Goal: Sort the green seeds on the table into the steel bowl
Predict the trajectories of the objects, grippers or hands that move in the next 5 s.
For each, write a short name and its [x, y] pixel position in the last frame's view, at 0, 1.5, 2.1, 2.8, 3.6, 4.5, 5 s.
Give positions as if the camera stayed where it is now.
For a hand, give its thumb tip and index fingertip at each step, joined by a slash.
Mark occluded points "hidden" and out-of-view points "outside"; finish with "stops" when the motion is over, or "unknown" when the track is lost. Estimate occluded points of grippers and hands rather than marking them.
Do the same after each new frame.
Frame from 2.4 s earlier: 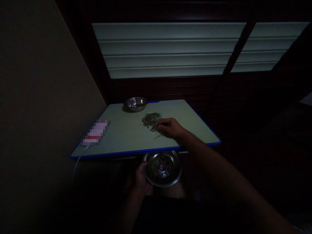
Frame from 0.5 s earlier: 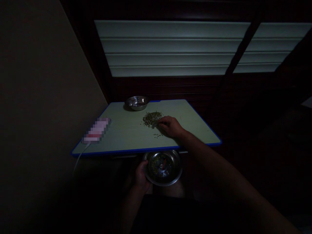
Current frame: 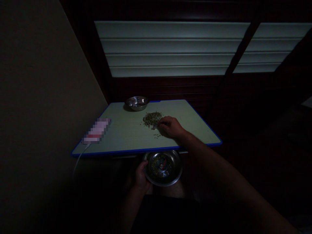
clear plastic spoon: [155, 126] [155, 127] [156, 128] [156, 128] [156, 128] [155, 134] [164, 130]
right hand: [161, 126]/[156, 125] [160, 126]/[156, 126] [161, 126]/[158, 126] [161, 126]/[158, 126] [161, 127]/[157, 127] [159, 134]/[157, 133] [168, 131]/[168, 128]

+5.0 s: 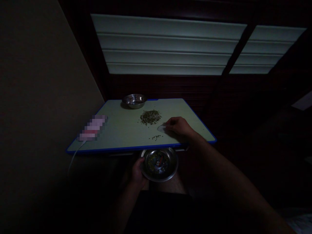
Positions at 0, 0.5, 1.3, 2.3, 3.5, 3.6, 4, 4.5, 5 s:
clear plastic spoon: [161, 128] [152, 132] [150, 140] [157, 118] [159, 120] [159, 120] [158, 118] [155, 119] [159, 121]
right hand: [165, 129]/[165, 126] [157, 133]/[157, 130] [153, 140]/[154, 137] [160, 123]/[161, 121] [163, 120]/[162, 121] [164, 119]/[162, 120] [163, 119]/[161, 118] [161, 120]/[159, 119] [163, 120]/[162, 121]

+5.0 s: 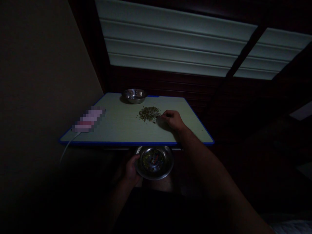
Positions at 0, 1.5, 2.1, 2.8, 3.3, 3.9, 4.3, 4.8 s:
clear plastic spoon: [158, 118] [157, 120] [156, 121] [157, 120] [159, 119] [158, 122] [157, 122] [153, 126]
right hand: [162, 117]/[161, 119] [161, 118]/[161, 120] [160, 119]/[160, 120] [161, 119]/[161, 120] [162, 118]/[162, 119] [162, 121]/[164, 123] [162, 120]/[162, 122] [157, 126]/[159, 126]

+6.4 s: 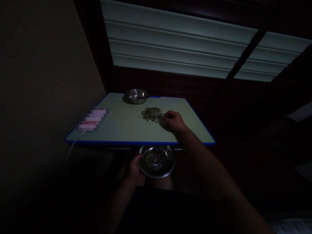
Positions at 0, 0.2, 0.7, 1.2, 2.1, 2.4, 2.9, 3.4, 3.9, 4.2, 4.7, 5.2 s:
clear plastic spoon: [159, 116] [160, 118] [159, 120] [158, 123] [155, 120] [153, 124] [154, 122] [152, 123] [155, 119] [153, 121] [150, 127] [158, 126]
right hand: [164, 119]/[164, 119] [164, 119]/[164, 119] [162, 121]/[163, 121] [162, 122]/[164, 123] [158, 122]/[159, 122] [157, 124]/[159, 124] [158, 123]/[159, 123] [157, 125]/[158, 125] [158, 121]/[159, 122] [157, 124]/[157, 123] [154, 127]/[156, 127] [162, 130]/[163, 128]

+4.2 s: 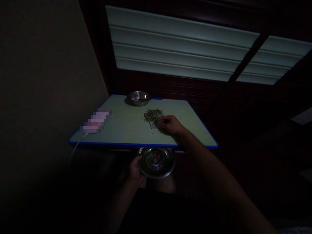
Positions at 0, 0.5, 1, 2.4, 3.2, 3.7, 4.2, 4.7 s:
clear plastic spoon: [154, 123] [152, 129] [159, 129] [153, 136] [167, 122] [168, 119] [169, 116] [170, 114]
right hand: [159, 126]/[158, 125] [156, 129]/[157, 129] [163, 133]/[164, 130] [159, 139]/[159, 138] [172, 132]/[161, 126] [187, 149]/[176, 141] [203, 142]/[206, 145] [172, 115]/[173, 115]

